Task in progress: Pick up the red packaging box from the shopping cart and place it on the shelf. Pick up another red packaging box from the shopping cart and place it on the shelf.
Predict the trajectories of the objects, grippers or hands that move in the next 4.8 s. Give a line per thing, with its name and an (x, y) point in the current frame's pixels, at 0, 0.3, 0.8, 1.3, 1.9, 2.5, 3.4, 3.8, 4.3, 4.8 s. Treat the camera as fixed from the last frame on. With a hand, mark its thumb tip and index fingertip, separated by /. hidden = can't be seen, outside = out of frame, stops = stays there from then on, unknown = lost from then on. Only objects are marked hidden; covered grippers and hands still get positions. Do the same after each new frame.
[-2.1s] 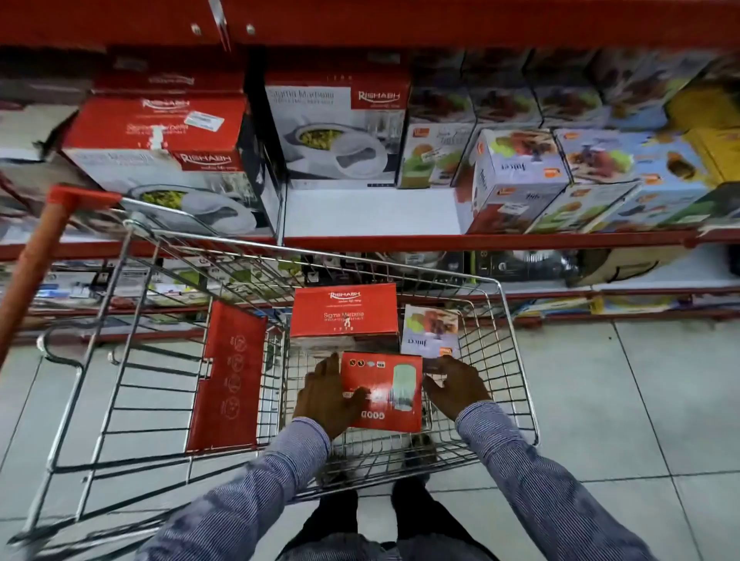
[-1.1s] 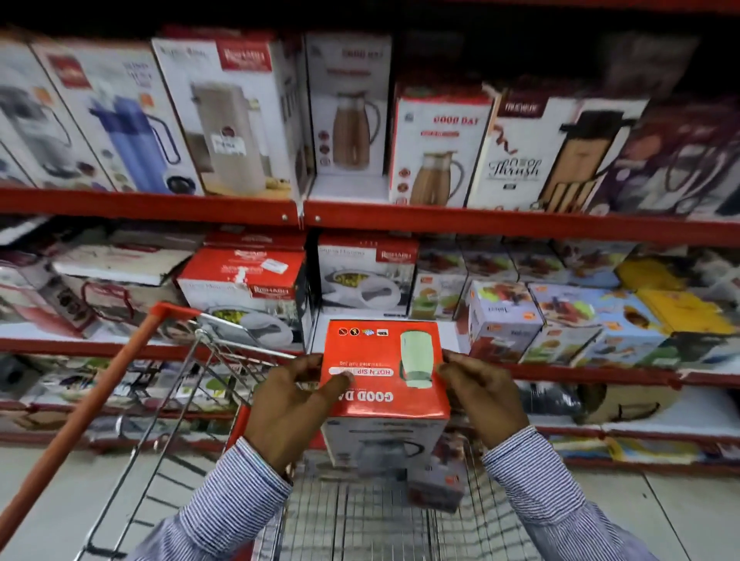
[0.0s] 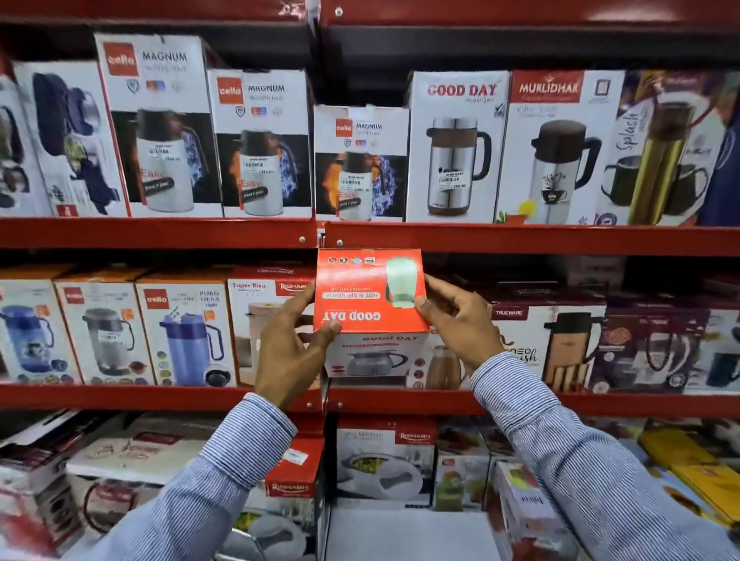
red and white Good Day flask box: (370, 315) (368, 316) (367, 329) stops
red and white Rishabh casserole box: (383, 449) (383, 449) (383, 449) (383, 449) (383, 449) outside outside (404, 518) (396, 483) (389, 486)
left hand: (341, 321)/(321, 278) (339, 313)/(326, 282) (340, 291)/(330, 273) (363, 311)/(338, 275) outside/(368, 492) outside outside (341, 502)/(332, 490) (326, 524)/(337, 476) (342, 516)/(328, 481)
right hand: (417, 298)/(420, 272) (394, 322)/(410, 280) (392, 298)/(403, 271) (391, 313)/(403, 274) (433, 550)/(436, 481) outside outside (469, 494)/(470, 496) (453, 479)/(458, 471) (439, 486)/(443, 474)

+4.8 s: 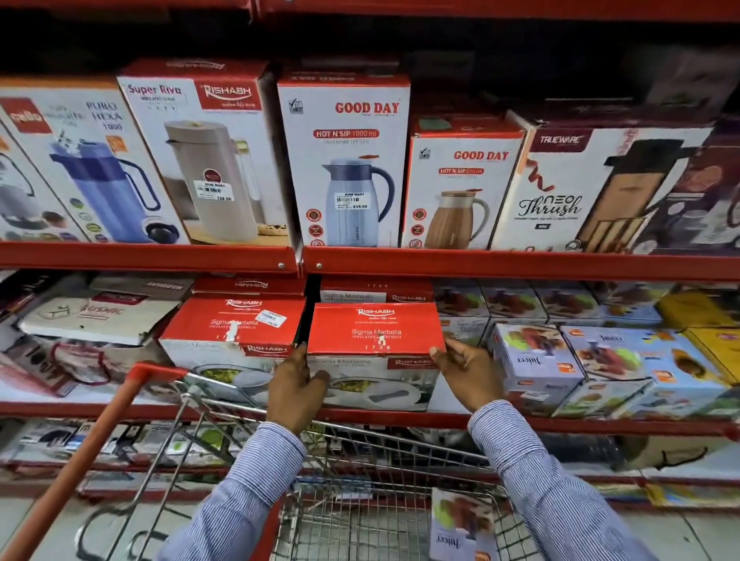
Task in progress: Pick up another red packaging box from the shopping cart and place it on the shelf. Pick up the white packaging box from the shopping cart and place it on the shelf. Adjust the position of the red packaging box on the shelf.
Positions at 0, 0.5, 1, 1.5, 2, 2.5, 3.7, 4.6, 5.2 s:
small white juicer box: (462, 527) (462, 527) (469, 532) (496, 528) (530, 450) (525, 421) (511, 355) (527, 360) (469, 379)
left hand: (323, 377)/(309, 344) (382, 443)/(368, 405) (454, 549)/(431, 528) (456, 526)/(464, 535) (477, 457)/(464, 434) (470, 451)/(462, 409) (456, 385)/(456, 368) (436, 392)/(446, 379) (346, 392)/(309, 358)
right hand: (431, 351)/(436, 338) (463, 432)/(466, 397) (504, 538)/(502, 543) (525, 504)/(504, 501) (539, 433)/(536, 413) (530, 424)/(528, 398) (490, 385)/(498, 346) (490, 384)/(498, 336) (425, 378)/(433, 349)

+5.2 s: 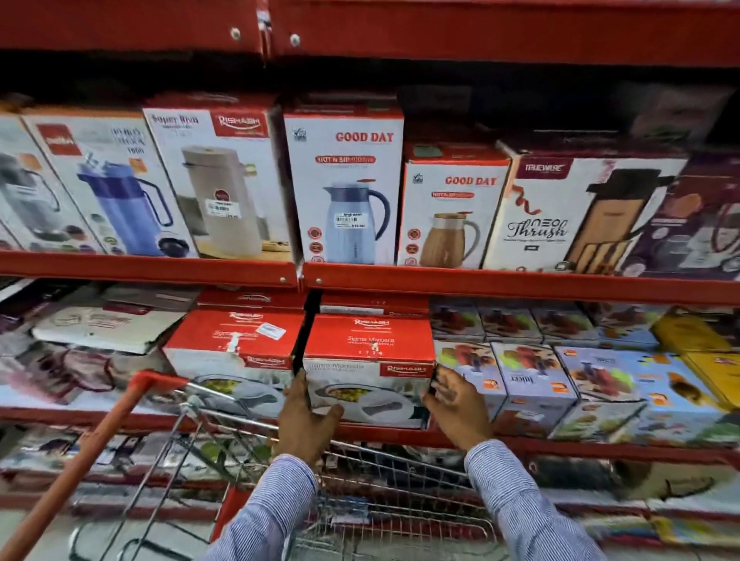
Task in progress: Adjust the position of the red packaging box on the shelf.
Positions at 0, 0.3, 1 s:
left hand: (341, 404)/(306, 370) (338, 409)/(303, 369) (316, 268)/(295, 244)
right hand: (418, 393)/(427, 365) (415, 395)/(424, 368) (379, 283)/(390, 255)

